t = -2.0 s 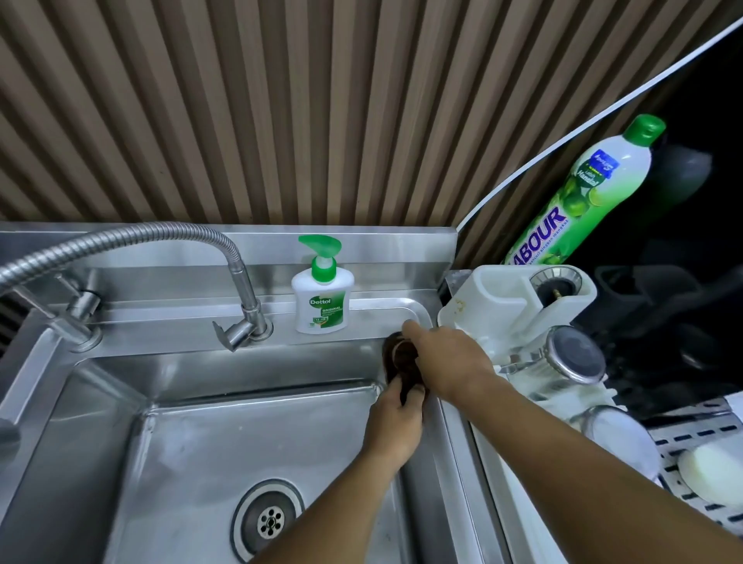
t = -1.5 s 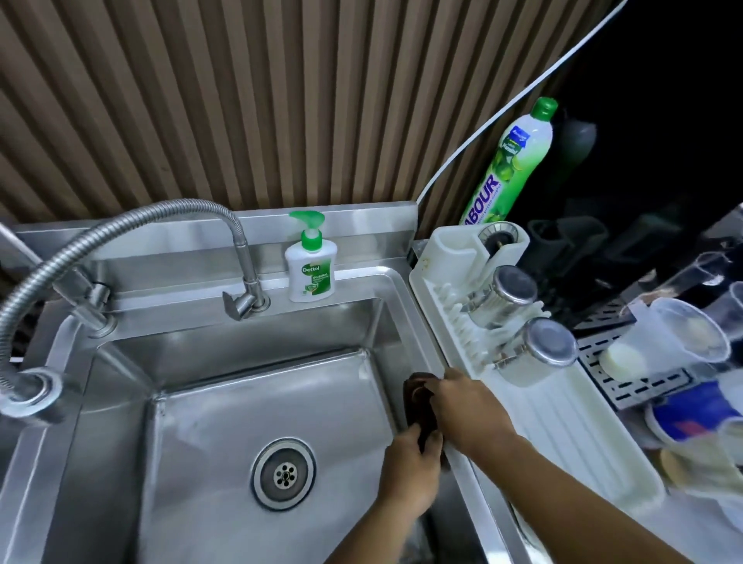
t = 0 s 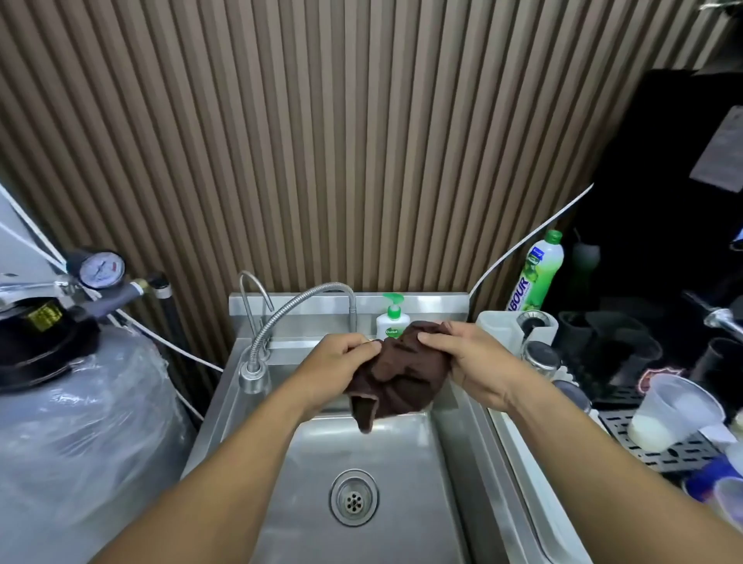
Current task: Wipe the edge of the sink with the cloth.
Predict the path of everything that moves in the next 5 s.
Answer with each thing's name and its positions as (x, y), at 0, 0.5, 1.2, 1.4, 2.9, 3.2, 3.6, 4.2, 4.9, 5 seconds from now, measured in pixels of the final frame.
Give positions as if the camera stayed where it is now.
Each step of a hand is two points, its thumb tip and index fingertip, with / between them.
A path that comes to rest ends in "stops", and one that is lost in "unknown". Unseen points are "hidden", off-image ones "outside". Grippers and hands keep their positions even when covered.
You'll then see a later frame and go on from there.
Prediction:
brown cloth: (401, 374) (426, 347) (402, 323) (383, 336) (368, 361) (366, 352) (372, 339) (359, 368) (365, 374) (369, 381)
left hand: (383, 340)/(373, 366) (405, 319)/(397, 334) (386, 286)/(368, 302) (377, 277)/(366, 292) (355, 317)/(368, 298) (360, 332)/(360, 298) (352, 302)/(348, 309) (351, 305)/(347, 319) (266, 300)/(261, 300) (277, 329)/(264, 329)
right hand: (417, 341)/(408, 338) (413, 268)/(416, 258) (442, 269)/(447, 263) (430, 292)/(408, 324) (378, 328)/(381, 302) (400, 333)/(390, 306) (391, 293)/(404, 314) (361, 346)/(358, 340) (367, 344)/(359, 336) (370, 353)/(363, 346)

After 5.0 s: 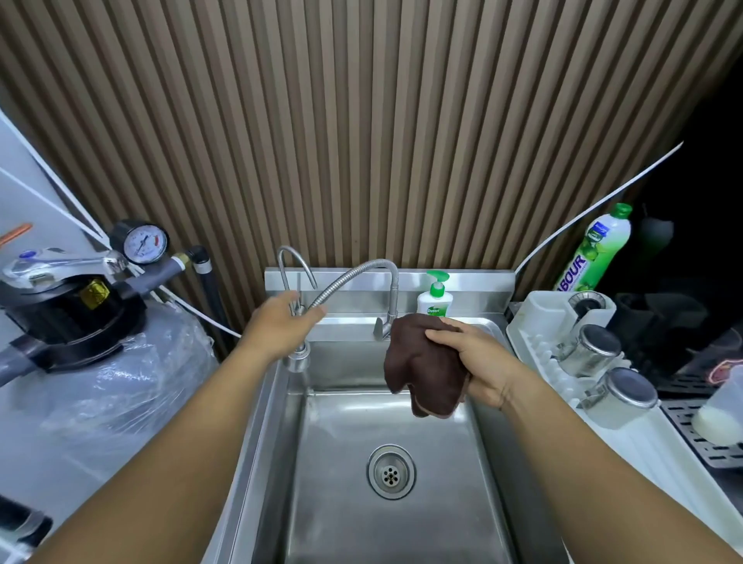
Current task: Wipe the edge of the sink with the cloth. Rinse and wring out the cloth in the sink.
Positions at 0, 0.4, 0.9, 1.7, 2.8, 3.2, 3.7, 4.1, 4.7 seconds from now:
brown cloth: (426, 364) (425, 445) (395, 464) (396, 465) (393, 462) (392, 476) (393, 462) (394, 455) (394, 469)
flexible metal faucet spout: (345, 278) (379, 300) (406, 310) stops
left hand: (325, 308)/(309, 306) (379, 353)/(359, 372) (358, 324)/(360, 333) (368, 326)/(383, 353) (379, 417)/(399, 428) (402, 417)/(402, 432) (390, 424)/(397, 432) (385, 414)/(401, 424) (405, 427)/(403, 433)
right hand: (427, 335)/(417, 326) (428, 425)/(421, 425) (405, 444)/(389, 439) (404, 436)/(385, 436) (396, 423)/(384, 426) (386, 416)/(385, 426) (397, 420)/(387, 429) (403, 415)/(391, 432) (389, 425)/(391, 432)

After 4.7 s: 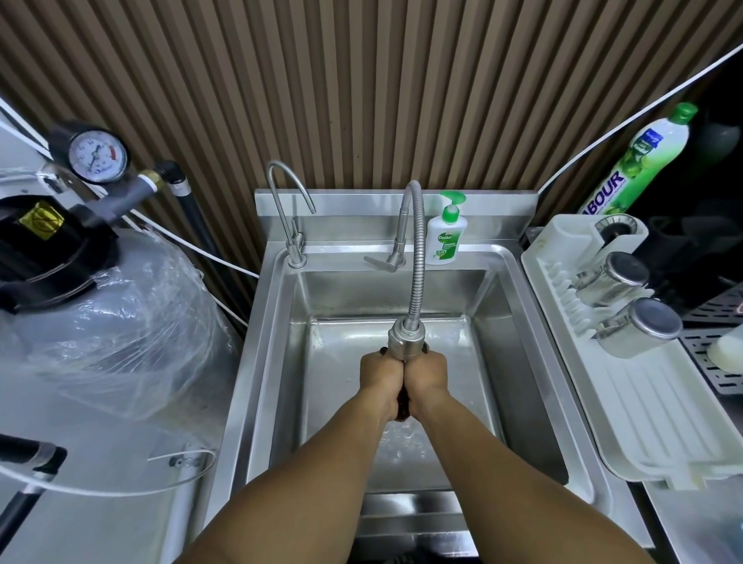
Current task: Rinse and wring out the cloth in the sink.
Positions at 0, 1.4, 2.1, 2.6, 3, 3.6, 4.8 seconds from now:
brown cloth: (403, 399) (400, 393) (402, 384) (399, 398) (400, 394) (396, 384) (397, 398)
left hand: (413, 360)/(412, 365) (402, 348)/(412, 366) (386, 341)/(412, 359) (404, 353)/(412, 366) (408, 363)/(407, 366) (347, 338)/(394, 357) (406, 363)/(409, 368)
right hand: (398, 357)/(400, 364) (394, 351)/(386, 367) (410, 343)/(390, 355) (395, 364)/(397, 370) (397, 364)/(401, 366) (436, 335)/(398, 352) (394, 368)/(401, 370)

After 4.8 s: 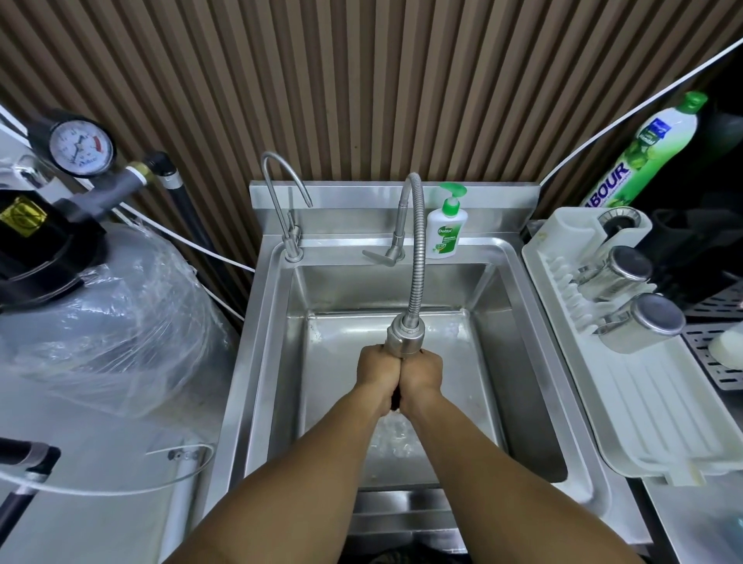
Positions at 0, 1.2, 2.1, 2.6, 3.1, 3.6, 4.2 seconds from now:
brown cloth: (396, 395) (404, 380) (395, 410) (399, 412) (429, 429) (433, 424) (407, 404)
left hand: (405, 359)/(408, 364) (383, 253)/(386, 251) (392, 438)/(406, 356) (374, 406)/(380, 392) (412, 415)/(415, 404) (409, 408)/(401, 400) (402, 413)/(404, 410)
right hand: (393, 365)/(400, 367) (420, 347)/(392, 353) (394, 390)/(375, 387) (400, 400)/(387, 399) (422, 369)/(385, 430) (396, 441)/(409, 429) (413, 407)/(407, 385)

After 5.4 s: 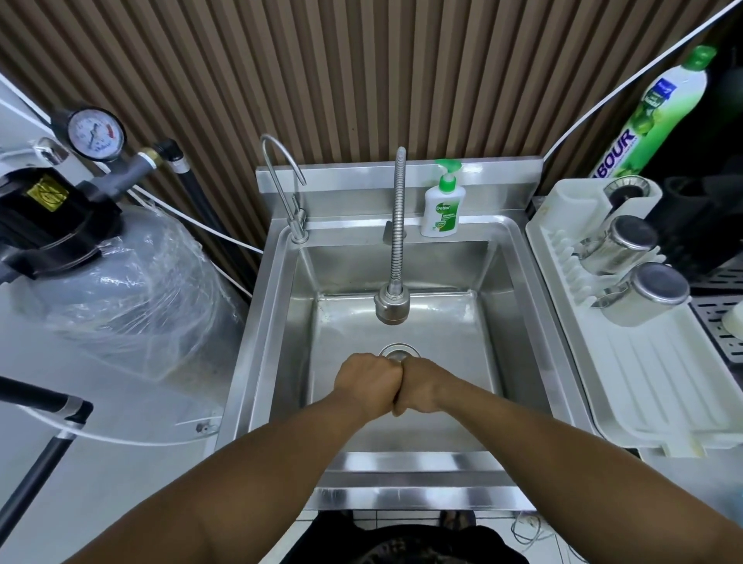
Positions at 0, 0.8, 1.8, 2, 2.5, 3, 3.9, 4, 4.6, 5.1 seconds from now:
brown cloth: hidden hidden (447, 378) (460, 371) (484, 296) (472, 284) (457, 254) (457, 253) (459, 280) (509, 279)
left hand: (385, 387)/(384, 372) (399, 404)/(396, 391) (452, 384)/(442, 366) (461, 357)/(453, 351) (477, 255)/(451, 281) (451, 279)/(443, 252) (410, 247)/(413, 224) (409, 229)/(413, 212) (495, 218)/(476, 196) (469, 205)/(481, 188)
right hand: (394, 411)/(392, 389) (425, 408)/(420, 388) (430, 394)/(451, 390) (449, 370)/(446, 381) (508, 263)/(476, 269) (523, 239)/(492, 243) (507, 222)/(490, 211) (512, 223)/(492, 210) (488, 232)/(478, 233) (533, 227)/(554, 198)

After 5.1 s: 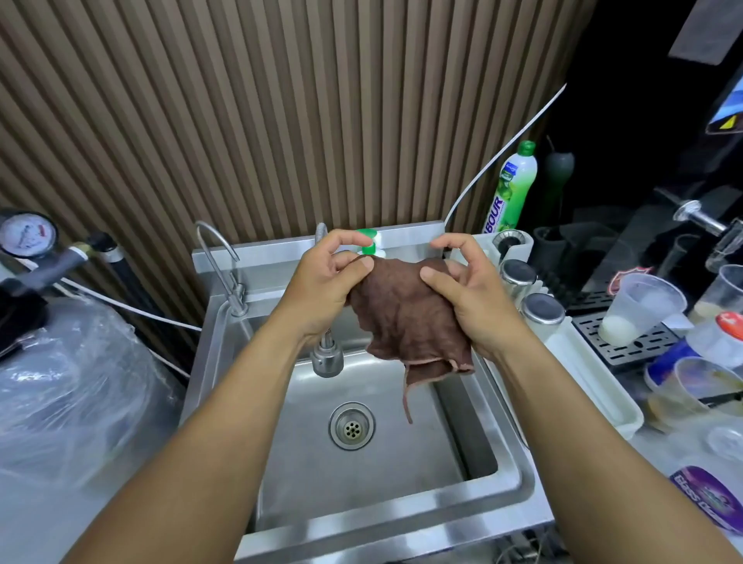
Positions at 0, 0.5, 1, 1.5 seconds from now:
brown cloth: (409, 316) (489, 331) (571, 385) (557, 386)
left hand: (369, 262)/(374, 248) (460, 310)/(461, 278) (558, 384)/(554, 358) (543, 372)/(541, 358)
right hand: (419, 273)/(427, 251) (513, 315)/(503, 284) (600, 376)/(574, 348) (580, 375)/(560, 353)

